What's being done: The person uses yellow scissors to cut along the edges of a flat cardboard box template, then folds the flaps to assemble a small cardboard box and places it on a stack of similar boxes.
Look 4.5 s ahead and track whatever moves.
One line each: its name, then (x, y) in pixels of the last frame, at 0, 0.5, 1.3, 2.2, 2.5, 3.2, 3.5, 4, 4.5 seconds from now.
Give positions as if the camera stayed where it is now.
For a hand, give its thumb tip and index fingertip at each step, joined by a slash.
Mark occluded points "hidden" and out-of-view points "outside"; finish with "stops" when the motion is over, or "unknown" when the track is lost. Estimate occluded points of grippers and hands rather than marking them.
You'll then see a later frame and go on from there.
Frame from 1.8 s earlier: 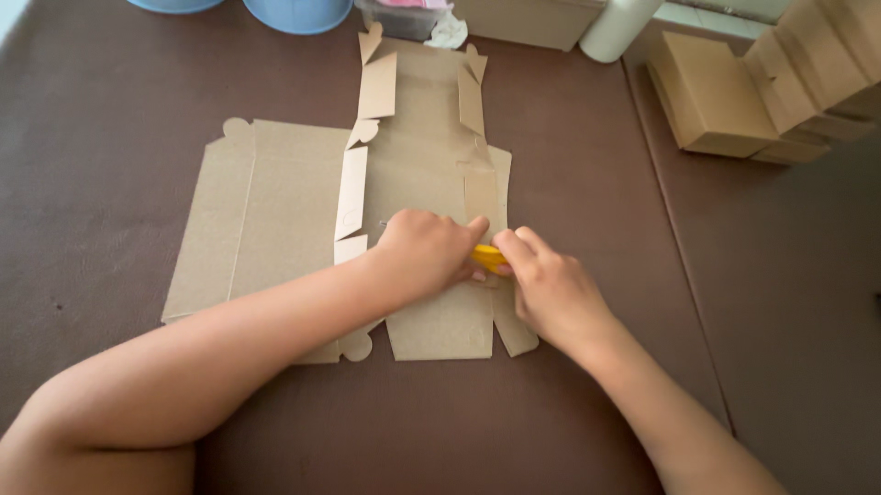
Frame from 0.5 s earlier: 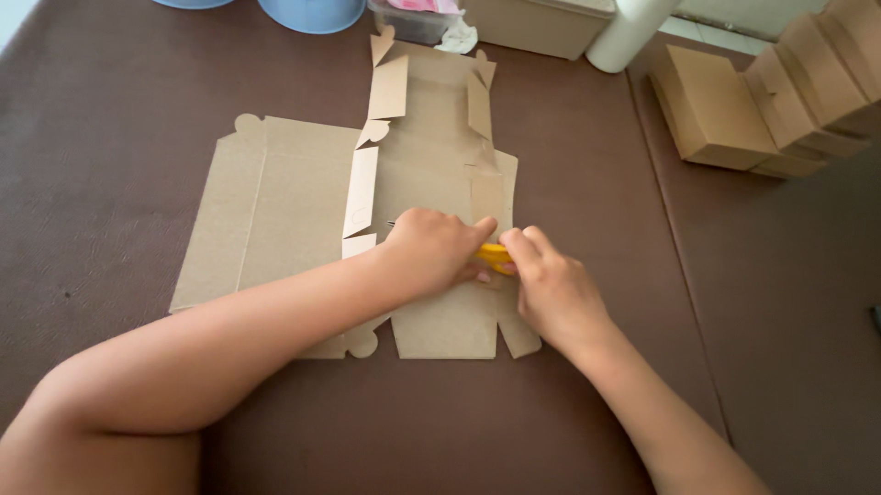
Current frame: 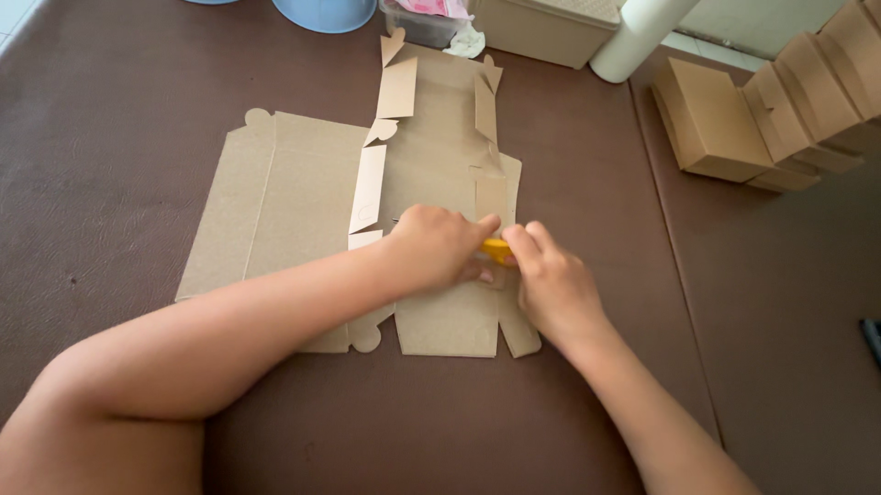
left hand: (486, 280)/(484, 226) (486, 278)/(483, 227) (487, 281)/(483, 232) (489, 289)/(483, 235) (488, 291)/(485, 235) (488, 293)/(483, 234) (492, 280)/(480, 235) (476, 267)/(496, 214) (468, 265)/(495, 218)

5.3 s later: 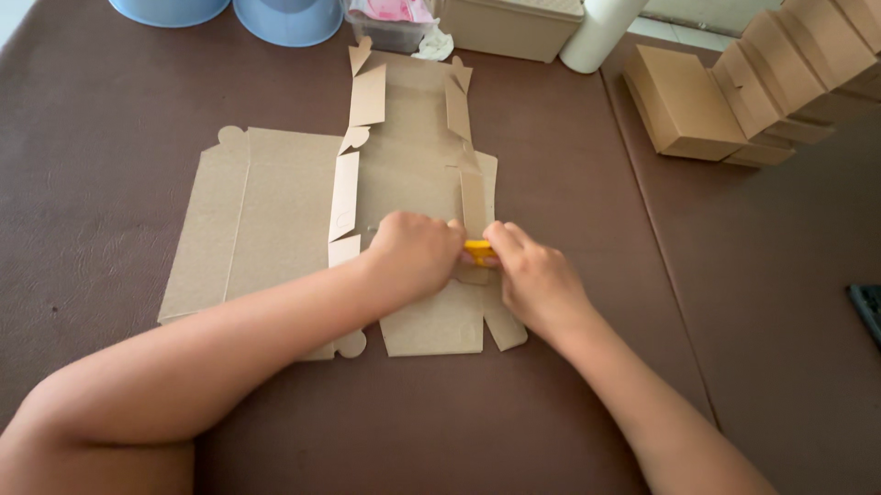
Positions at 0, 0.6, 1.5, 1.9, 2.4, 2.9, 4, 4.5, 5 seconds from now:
yellow-handled scissors: (472, 249) (473, 263) (476, 241) (606, 181) (590, 195) (582, 200) (593, 202) stops
cardboard box template with folded flaps: (407, 168) (407, 164) (406, 163) (412, 158) (412, 158) (412, 158) (432, 168) (443, 162) (424, 147)
left hand: (449, 258)/(438, 247) (445, 278)/(433, 271) (468, 254)/(444, 229) (471, 213)/(468, 145) (445, 224)/(438, 175) (445, 224)/(437, 176) (444, 232)/(452, 203) (498, 297)/(460, 260) (490, 245)/(478, 210)
right hand: (510, 261)/(496, 241) (506, 275)/(497, 255) (506, 253)/(502, 241) (610, 202)/(620, 193) (600, 206)/(621, 202) (594, 213)/(608, 207) (507, 247)/(520, 237) (525, 240)/(526, 246) (537, 239)/(535, 228)

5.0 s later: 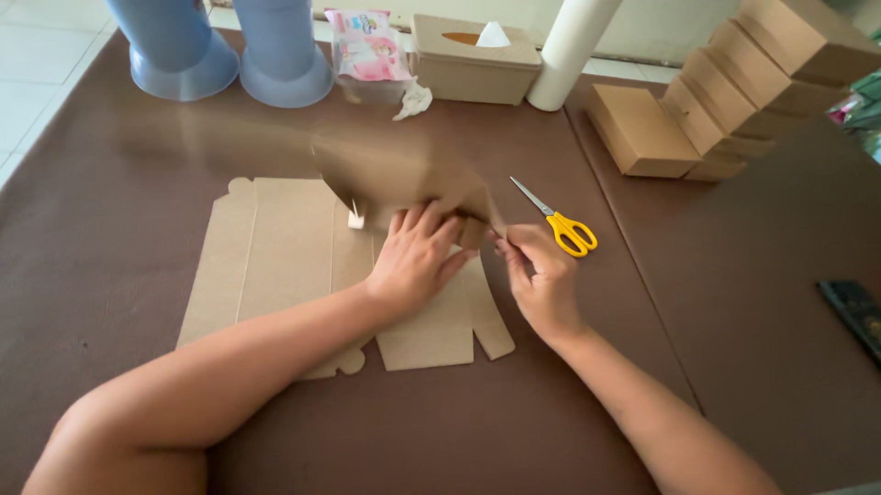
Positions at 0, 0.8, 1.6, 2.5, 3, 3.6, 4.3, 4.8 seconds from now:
cardboard box template with folded flaps: (406, 182) (396, 213) (394, 213) (475, 75) (485, 91) (484, 100) (489, 115) (473, 109)
left hand: (468, 253)/(454, 225) (471, 248)/(466, 233) (476, 251)/(471, 238) (581, 74)/(581, 75) (588, 102)/(585, 85) (579, 115)/(578, 96) (579, 123)/(572, 118) (585, 86)/(562, 122)
right hand: (506, 243)/(502, 234) (491, 249)/(488, 247) (487, 252)/(488, 246) (605, 75)/(618, 72) (622, 82)/(624, 85) (601, 100)/(605, 97) (597, 116)/(598, 107) (594, 118)/(593, 99)

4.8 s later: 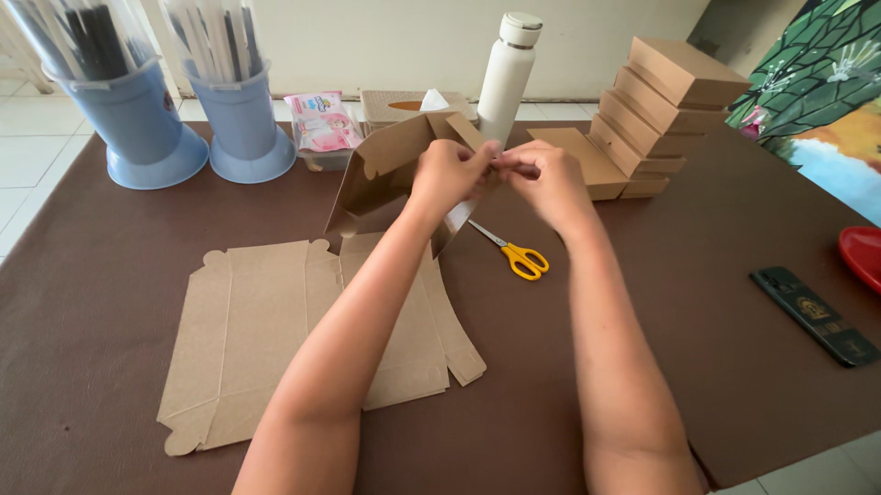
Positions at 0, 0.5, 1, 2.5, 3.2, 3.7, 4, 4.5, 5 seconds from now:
cardboard box template with folded flaps: (410, 176) (433, 142) (471, 187) (463, 147) (469, 161) (472, 152) (462, 145) (399, 215) (387, 203)
left hand: (492, 150)/(482, 179) (501, 176)/(490, 179) (493, 179)/(477, 195) (485, 127)/(476, 131) (487, 137)/(492, 156) (485, 129)/(493, 120) (475, 116)/(482, 100) (443, 182)/(454, 174) (444, 172)/(432, 171)
right hand: (503, 174)/(500, 160) (526, 138)/(527, 117) (492, 201)/(512, 168) (506, 135)/(519, 134) (507, 143)/(520, 140) (508, 140)/(516, 131) (505, 130)/(500, 114) (490, 150)/(483, 108) (476, 167)/(485, 136)

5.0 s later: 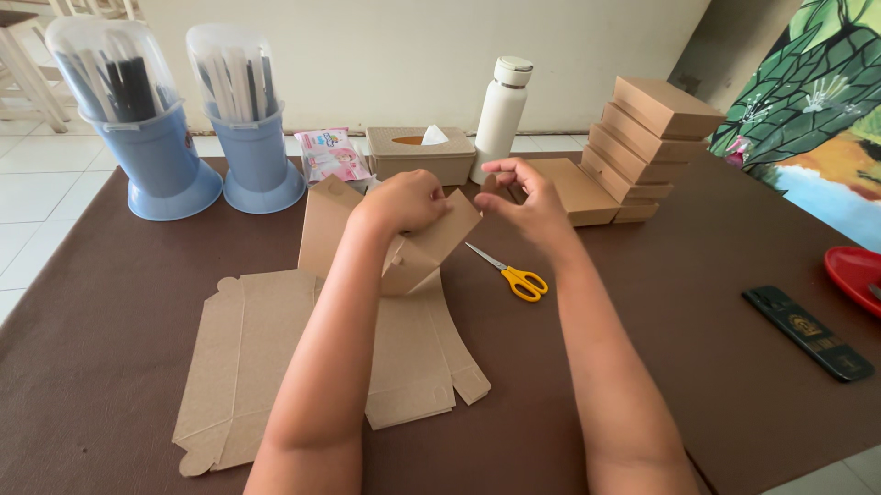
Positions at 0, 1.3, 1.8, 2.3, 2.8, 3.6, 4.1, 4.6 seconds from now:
cardboard box template with folded flaps: (392, 237) (385, 243) (389, 241) (390, 241) (430, 217) (483, 186) (449, 190) (440, 187)
left hand: (447, 207)/(435, 205) (438, 194)/(431, 192) (450, 193)/(444, 188) (451, 199)/(447, 194) (486, 215)/(478, 184) (506, 255)/(522, 228) (479, 181)/(460, 168) (473, 179)/(468, 171)
right hand: (477, 202)/(485, 173) (479, 213)/(458, 204) (474, 217)/(468, 210) (473, 218)/(473, 205) (509, 179)/(511, 157) (577, 162)/(570, 150) (513, 190)/(508, 163) (485, 193)/(490, 191)

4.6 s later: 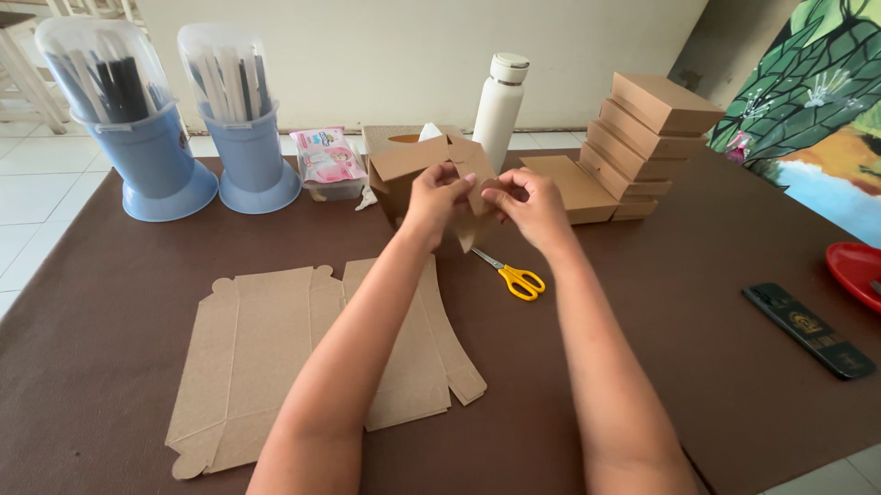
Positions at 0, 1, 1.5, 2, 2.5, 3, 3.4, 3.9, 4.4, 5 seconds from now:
cardboard box template with folded flaps: (438, 186) (431, 189) (425, 186) (426, 184) (430, 212) (430, 215) (430, 217) (430, 218) (432, 218) (463, 217)
left hand: (471, 177)/(466, 170) (471, 185)/(480, 204) (461, 179)/(469, 186) (456, 162)/(456, 163) (458, 189)/(461, 188) (450, 189)/(448, 196) (452, 188)/(445, 198) (456, 188)/(455, 185) (461, 191)/(462, 187) (517, 235)/(523, 228)
right hand: (484, 192)/(488, 190) (488, 197)/(500, 194) (481, 195)/(493, 189) (479, 191)/(475, 182) (471, 195)/(465, 162) (476, 194)/(467, 189) (480, 195)/(467, 188) (480, 202)/(471, 195) (479, 210)/(482, 201) (505, 188)/(522, 163)

